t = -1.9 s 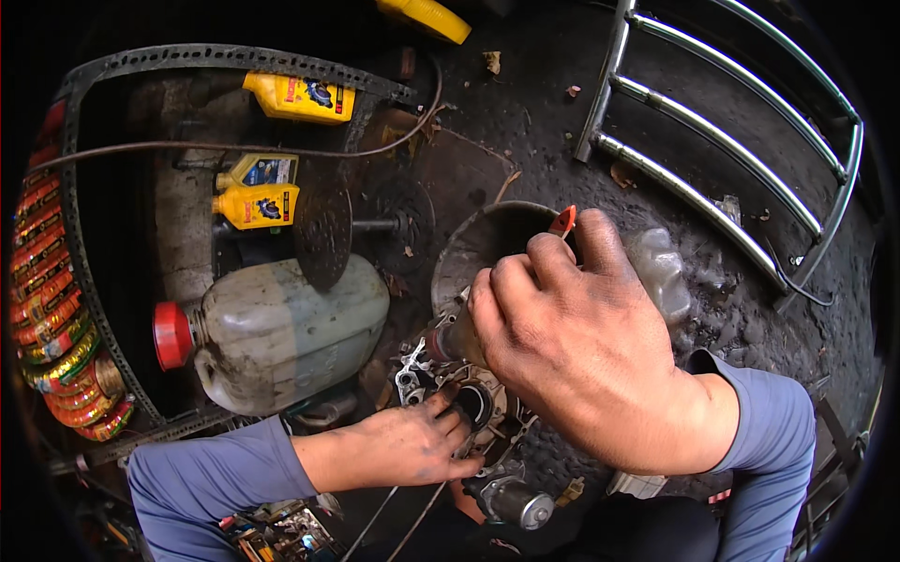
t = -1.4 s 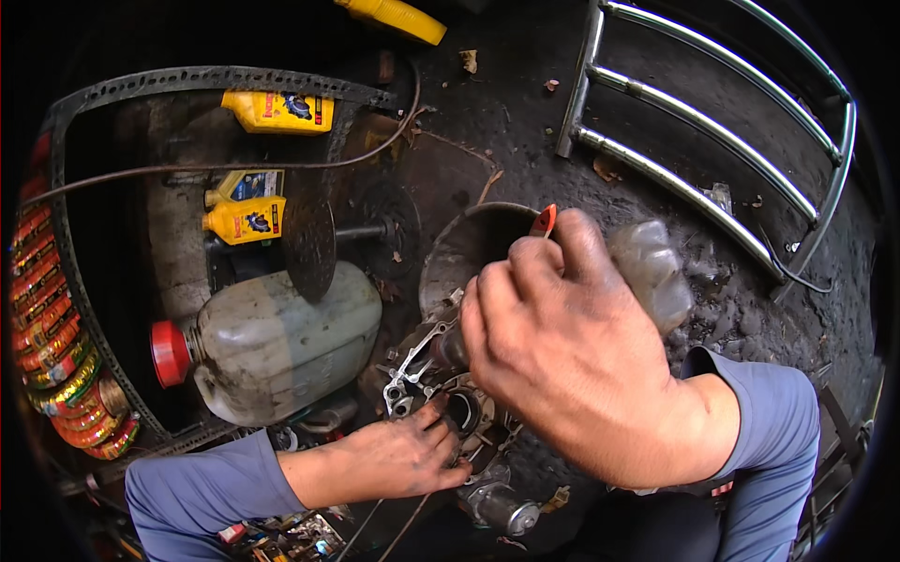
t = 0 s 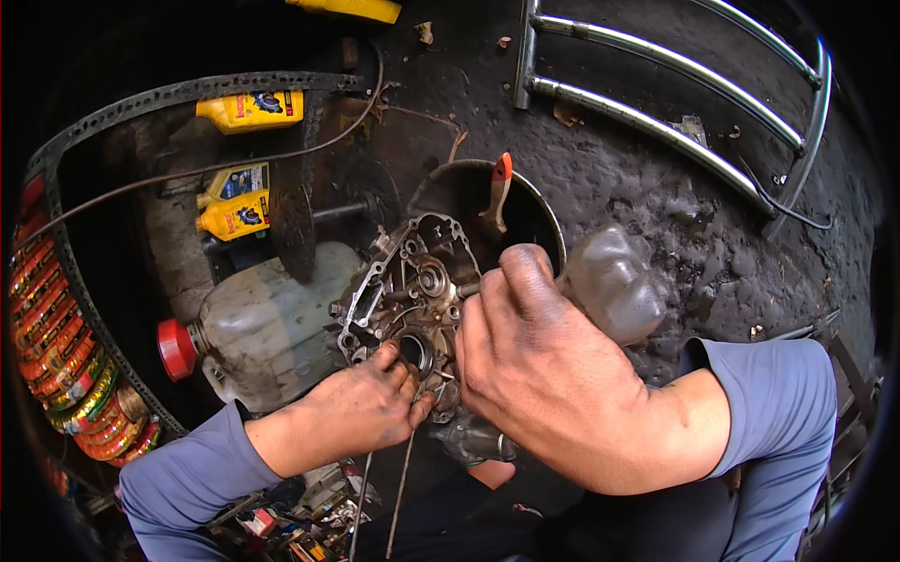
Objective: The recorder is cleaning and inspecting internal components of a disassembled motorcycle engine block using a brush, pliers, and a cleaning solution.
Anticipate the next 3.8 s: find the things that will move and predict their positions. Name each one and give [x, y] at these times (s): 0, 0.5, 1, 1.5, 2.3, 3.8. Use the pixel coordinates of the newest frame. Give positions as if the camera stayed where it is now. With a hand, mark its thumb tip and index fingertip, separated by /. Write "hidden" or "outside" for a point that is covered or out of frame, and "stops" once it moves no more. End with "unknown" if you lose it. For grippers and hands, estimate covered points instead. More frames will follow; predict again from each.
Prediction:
metal engine crankcase with long studs: [416, 312] [404, 308] [407, 321] [419, 339] [420, 340] [437, 325]
clear plastic bottle of cleaning solution: [598, 292] [644, 243] [613, 198] [565, 194] [527, 188] [552, 226]
left hand: [405, 412]/[417, 391] [398, 409]/[409, 386] [390, 412]/[427, 398] [392, 428]/[438, 416] [403, 422]/[449, 411] [377, 399]/[454, 387]
right hand: [512, 357]/[516, 311] [549, 292]/[557, 259] [500, 262]/[499, 229] [468, 245]/[477, 224] [462, 250]/[471, 227] [500, 272]/[509, 255]

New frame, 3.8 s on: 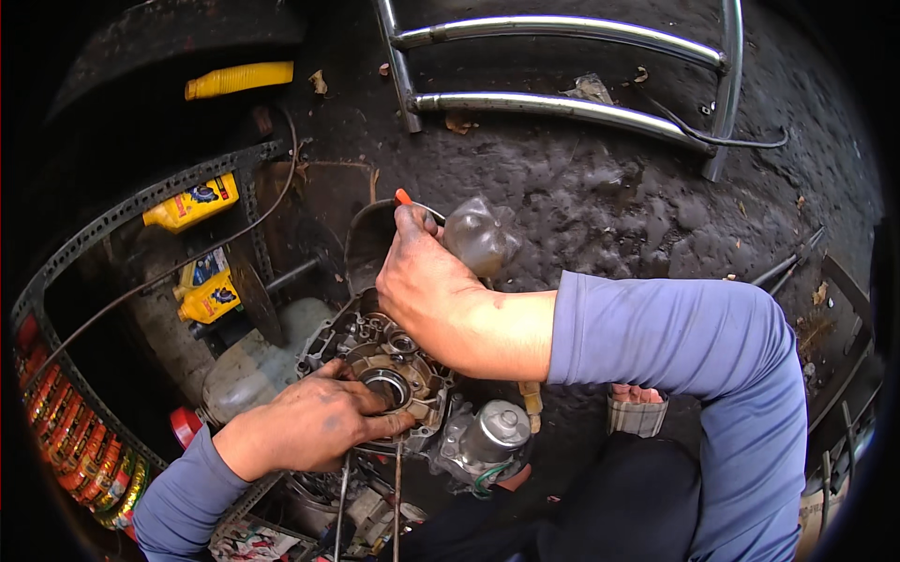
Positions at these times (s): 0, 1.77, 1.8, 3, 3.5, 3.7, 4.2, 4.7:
metal engine crankcase with long studs: [387, 365] [386, 368] [386, 368] [326, 341] [336, 351] [341, 350] [335, 333] [327, 325]
clear plastic bottle of cleaning solution: [470, 242] [472, 239] [471, 243] [459, 226] [452, 236] [470, 239] [473, 206] [486, 245]
left hand: [351, 441]/[415, 417] [338, 447]/[421, 405] [337, 448]/[420, 405] [368, 452]/[358, 418] [376, 458]/[366, 426] [383, 467]/[376, 438] [376, 444]/[363, 424] [362, 427]/[354, 411]
right hand: [429, 302]/[436, 282] [427, 287]/[437, 268] [426, 286]/[435, 267] [404, 307]/[406, 283] [404, 322]/[405, 288] [402, 320]/[406, 286] [421, 292]/[425, 265] [440, 333]/[436, 304]

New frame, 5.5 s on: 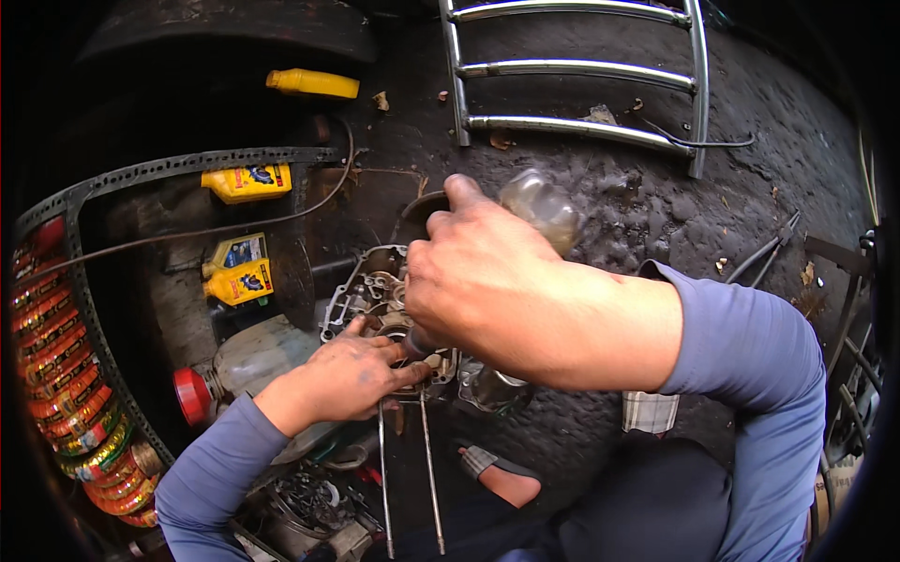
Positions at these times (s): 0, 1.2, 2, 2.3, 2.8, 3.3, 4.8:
metal engine crankcase with long studs: [382, 309] [360, 334] [397, 321] [407, 313] [361, 315] [390, 287] [385, 321]
clear plastic bottle of cleaning solution: [532, 219] [498, 207] [494, 182] [509, 164] [506, 191] [550, 220] [441, 313]
left hand: [395, 399]/[432, 367] [413, 398]/[429, 376] [398, 396]/[417, 376] [400, 393]/[421, 371] [398, 388]/[422, 357] [393, 368]/[416, 342] [379, 337]/[359, 310]
right hand: [456, 310]/[468, 297] [404, 307]/[403, 278] [424, 260]/[422, 246] [436, 245]/[439, 234] [426, 305]/[415, 275] [470, 303]/[471, 295] [379, 357]/[358, 326]

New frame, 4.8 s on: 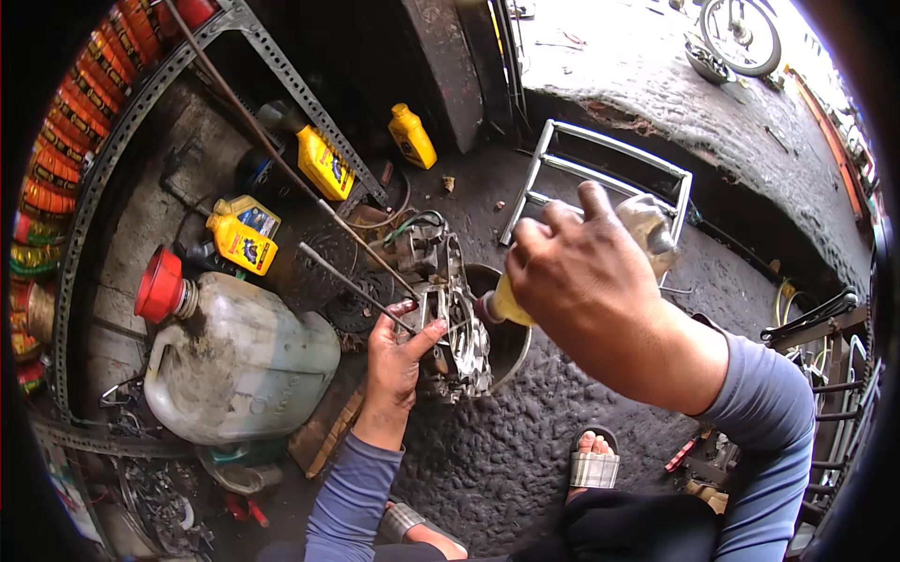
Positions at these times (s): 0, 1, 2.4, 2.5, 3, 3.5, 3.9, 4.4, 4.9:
metal engine crankcase with long studs: [447, 316] [394, 300] [416, 298] [412, 296] [399, 277] [402, 278] [374, 263] [376, 263] [409, 278]
clear plastic bottle of cleaning solution: [626, 246] [540, 291] [590, 256] [584, 269] [597, 256] [603, 250] [605, 239] [559, 223] [558, 236]
left hand: [442, 324]/[421, 302] [366, 318]/[347, 290] [394, 321]/[367, 302] [391, 324]/[363, 303] [389, 335]/[343, 294] [375, 341]/[338, 285] [363, 346]/[322, 283] [381, 333]/[337, 278] [405, 308]/[373, 273]
right hand: [544, 284]/[541, 262] [535, 296]/[523, 268] [512, 271]/[521, 263] [514, 279]/[523, 269] [519, 272]/[526, 266] [523, 280]/[530, 272] [500, 297]/[497, 278] [485, 286]/[489, 271] [495, 277]/[502, 260]

